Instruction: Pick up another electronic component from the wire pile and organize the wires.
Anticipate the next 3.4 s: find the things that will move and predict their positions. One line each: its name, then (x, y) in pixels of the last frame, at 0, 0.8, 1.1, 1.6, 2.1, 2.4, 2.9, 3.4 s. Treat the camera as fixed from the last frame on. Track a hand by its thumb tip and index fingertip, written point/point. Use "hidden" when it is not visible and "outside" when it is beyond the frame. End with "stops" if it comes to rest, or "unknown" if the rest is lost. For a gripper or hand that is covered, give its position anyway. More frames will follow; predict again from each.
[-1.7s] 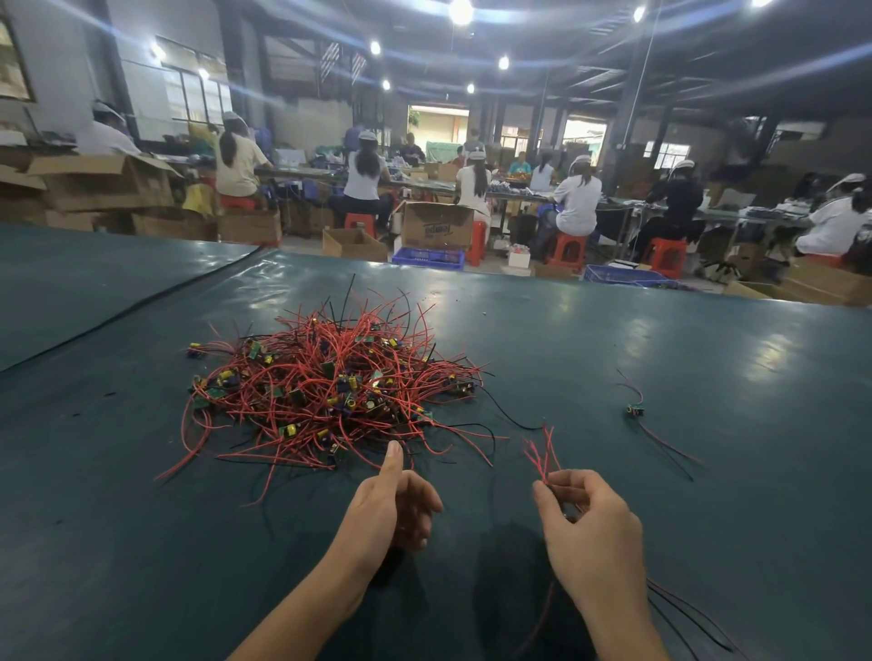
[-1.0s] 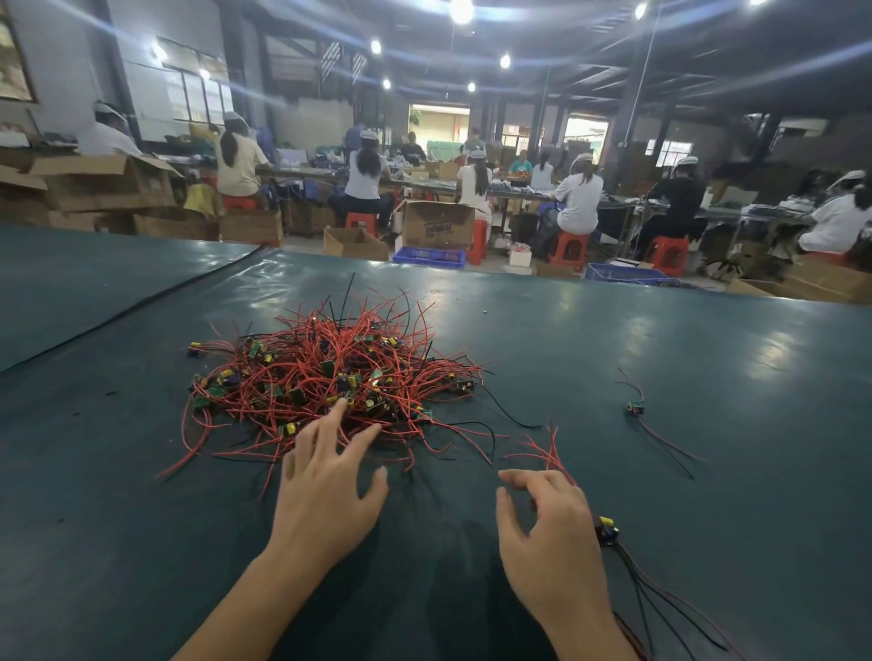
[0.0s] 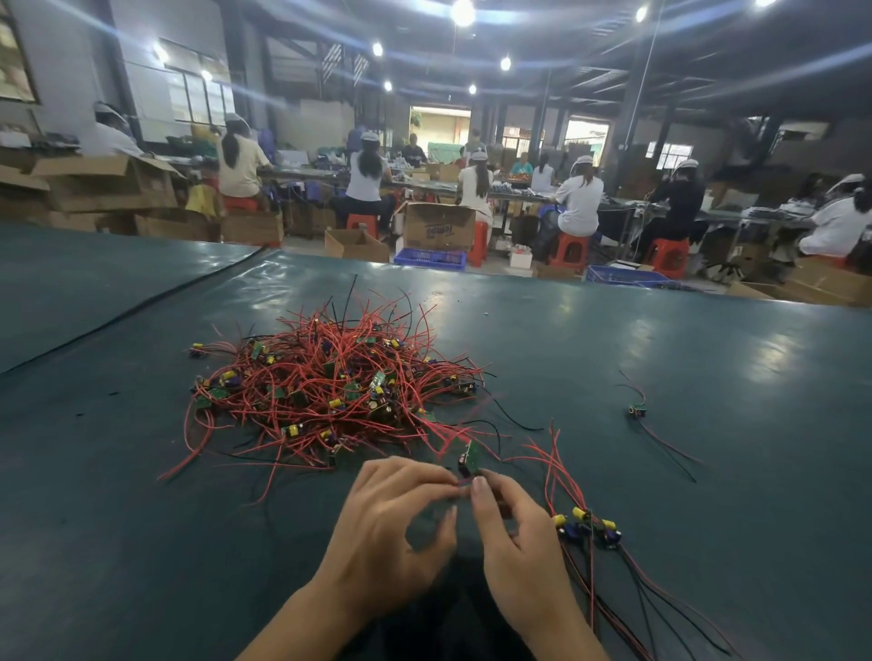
small circuit board with red and black wires: (467, 461) (495, 466) (528, 458) (485, 466) (455, 493) (456, 496) (461, 502) (452, 513)
left hand: (457, 507)/(461, 494) (432, 479)/(423, 427) (402, 459)/(426, 466) (440, 463)/(467, 473) (407, 447)/(441, 467) (455, 473)/(465, 505) (463, 480)/(463, 524) (472, 485)/(441, 533)
right hand: (471, 483)/(455, 479) (497, 472)/(495, 447) (537, 466)/(545, 431) (481, 480)/(486, 442) (464, 484)/(454, 485) (463, 482)/(444, 482) (472, 474)/(446, 477) (570, 457)/(545, 456)

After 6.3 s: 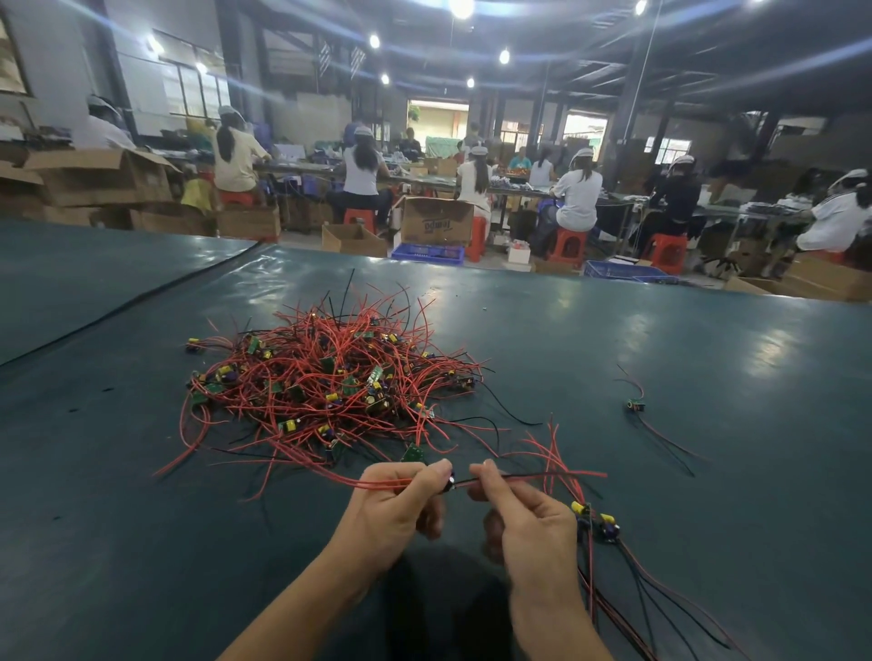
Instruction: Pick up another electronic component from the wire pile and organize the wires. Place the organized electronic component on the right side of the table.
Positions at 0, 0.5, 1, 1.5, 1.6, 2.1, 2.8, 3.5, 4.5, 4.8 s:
small circuit board with red and black wires: hidden (432, 467) (454, 485) (481, 498) (510, 490) (531, 503) (563, 521) stops
small circuit board with red and black wires: (413, 455) (413, 455) (413, 455) (413, 455) (413, 455) (412, 463) (470, 484) (460, 485) (451, 491) (448, 502)

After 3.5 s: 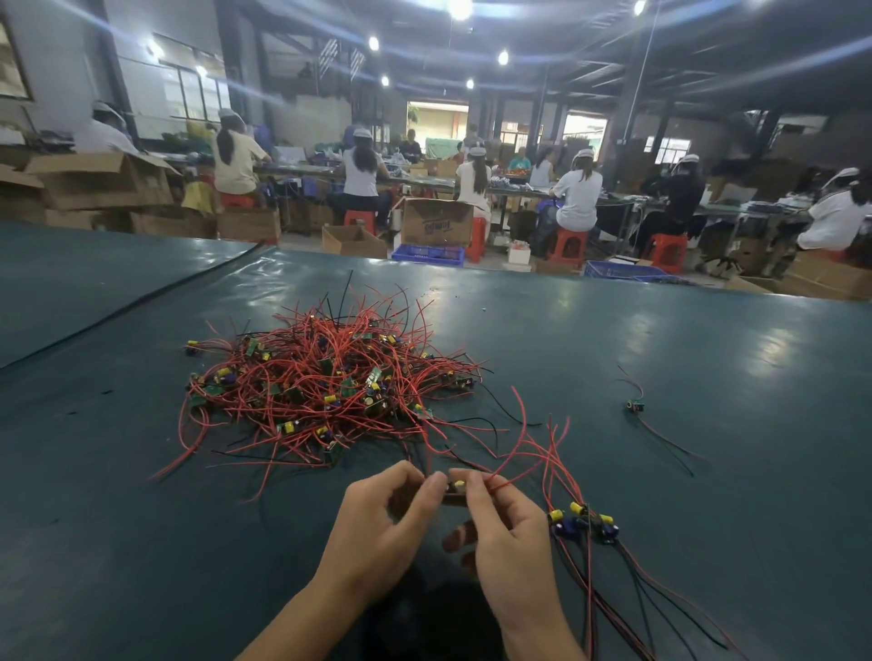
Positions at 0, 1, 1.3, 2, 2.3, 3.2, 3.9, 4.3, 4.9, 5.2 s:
small circuit board with red and black wires: (455, 487) (446, 492) (442, 503) (443, 507) (441, 512) hidden (427, 474) (461, 507) (445, 494) (422, 448)
left hand: (446, 477)/(434, 505) (448, 466)/(471, 506) (454, 486)/(450, 529) (458, 469)/(474, 536) (471, 478)/(453, 545) (463, 475)/(455, 537) (459, 468)/(440, 520) (450, 534)/(472, 541) (448, 471)/(454, 489) (426, 461)/(432, 446)
right hand: (465, 472)/(442, 481) (456, 475)/(434, 485) (467, 471)/(451, 483) (487, 467)/(464, 462) (488, 463)/(474, 459) (466, 473)/(454, 500) (491, 454)/(476, 473) (470, 473)/(457, 511) (456, 477)/(437, 493) (422, 517)/(429, 505)

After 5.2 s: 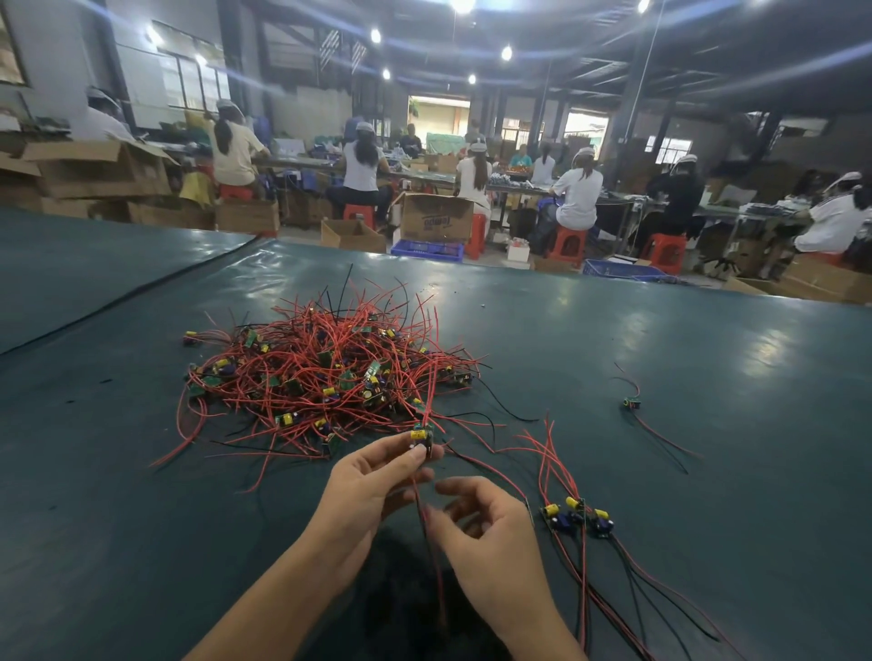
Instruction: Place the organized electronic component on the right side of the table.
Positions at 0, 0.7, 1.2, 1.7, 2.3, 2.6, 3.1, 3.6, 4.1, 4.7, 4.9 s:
small circuit board with red and black wires: (421, 440) (416, 446) (434, 475) hidden hidden hidden (440, 504) (516, 476) (525, 483) stops
left hand: (424, 454)/(430, 439) (439, 463)/(426, 456) (473, 497)/(440, 490) (471, 461)/(472, 527) (467, 467)/(479, 527) (475, 470)/(476, 544) (452, 453)/(472, 527) (374, 431)/(382, 421) (352, 459)/(335, 417) (349, 460)/(347, 422) (352, 461)/(349, 423)
right hand: (419, 509)/(427, 497) (462, 465)/(447, 480) (469, 464)/(451, 493) (473, 465)/(451, 484) (477, 455)/(459, 484) (534, 440)/(498, 450) (466, 466)/(452, 544) (546, 476)/(505, 488) (543, 472)/(484, 474) (537, 471)/(477, 476) (534, 472)/(476, 477)

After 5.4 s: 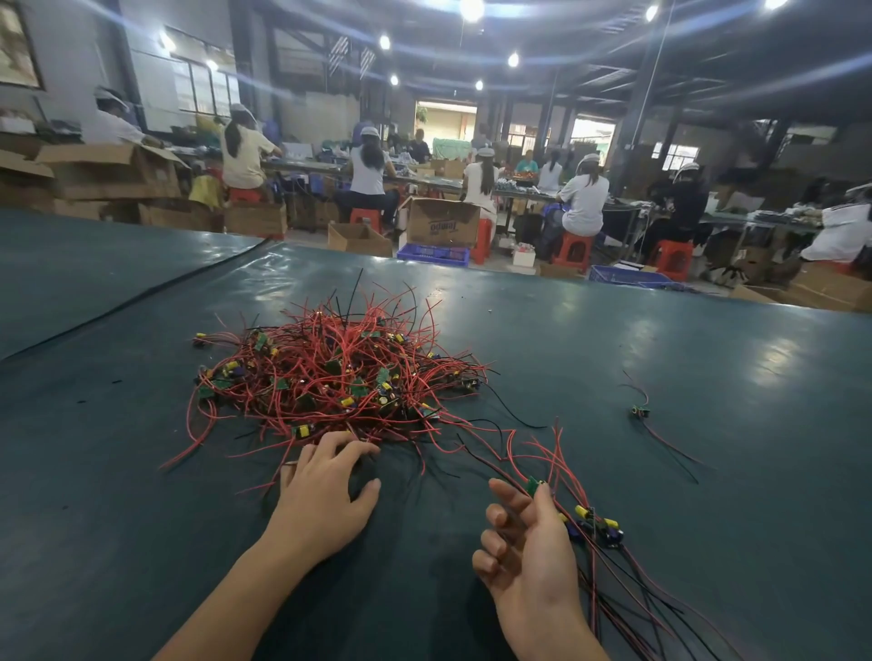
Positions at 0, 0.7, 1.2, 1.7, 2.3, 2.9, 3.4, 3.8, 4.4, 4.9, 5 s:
small circuit board with red and black wires: hidden hidden (405, 464) (490, 482) (456, 493) (451, 508) (447, 521) (444, 499) (439, 468) (435, 444) (423, 434)
left hand: (379, 475)/(381, 444) (395, 482)/(396, 437) (426, 463)/(431, 444) (473, 495)/(468, 491) (444, 459)/(459, 498) (467, 467)/(482, 528) (491, 497)/(470, 557) (467, 477)/(460, 541) (482, 481)/(470, 543) (440, 452)/(444, 454) (424, 435)/(433, 444)
right hand: (538, 477)/(484, 484) (533, 477)/(481, 484) (513, 470)/(472, 485) (506, 463)/(481, 463) (477, 470)/(447, 471) (462, 473)/(438, 486) (533, 459)/(503, 466) (526, 453)/(500, 459) (583, 450)/(553, 453) (578, 454)/(543, 455) (598, 454)/(548, 454)

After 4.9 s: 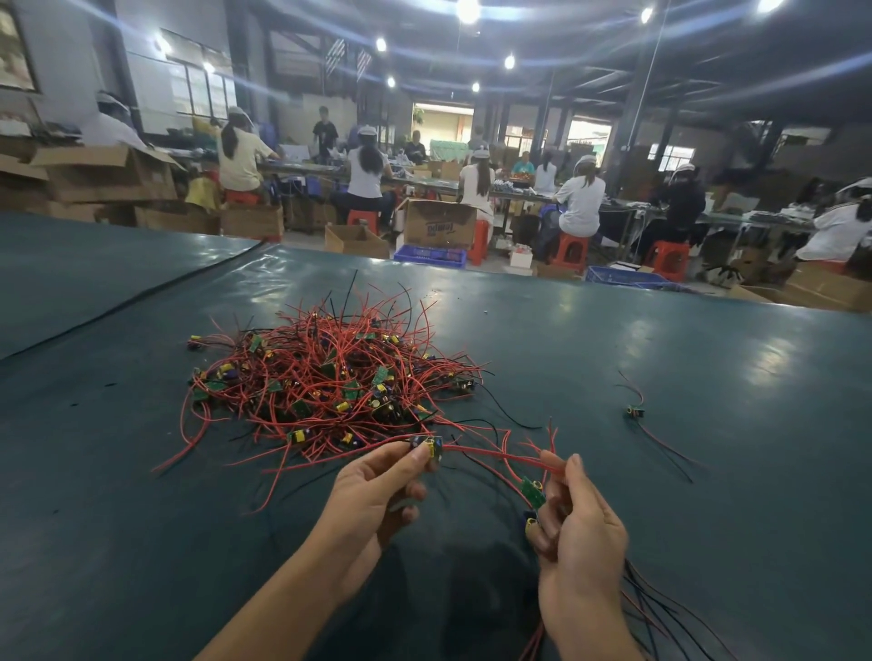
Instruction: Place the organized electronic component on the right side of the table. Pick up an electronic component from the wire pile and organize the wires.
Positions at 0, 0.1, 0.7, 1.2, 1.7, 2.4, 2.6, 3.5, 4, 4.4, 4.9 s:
small circuit board with red and black wires: (426, 446) (415, 436) (444, 501) (462, 480) (450, 483) (446, 476) (450, 487) (438, 466) (454, 490) (485, 481) hidden
left hand: (432, 454)/(436, 455) (416, 437)/(425, 446) (461, 472)/(465, 526) (456, 492)/(470, 502) (454, 469)/(460, 509) (459, 478)/(456, 519) (466, 482)/(458, 535) (447, 470)/(439, 520) (468, 479)/(468, 532) (340, 417)/(373, 446) (336, 461)/(320, 438)
right hand: (571, 455)/(535, 456) (590, 455)/(540, 454) (446, 480)/(421, 502) (471, 473)/(455, 478) (454, 483)/(447, 492) (481, 465)/(465, 476) (474, 466)/(459, 477) (562, 455)/(538, 465) (459, 468)/(412, 517) (505, 471)/(456, 522) (512, 471)/(467, 480)

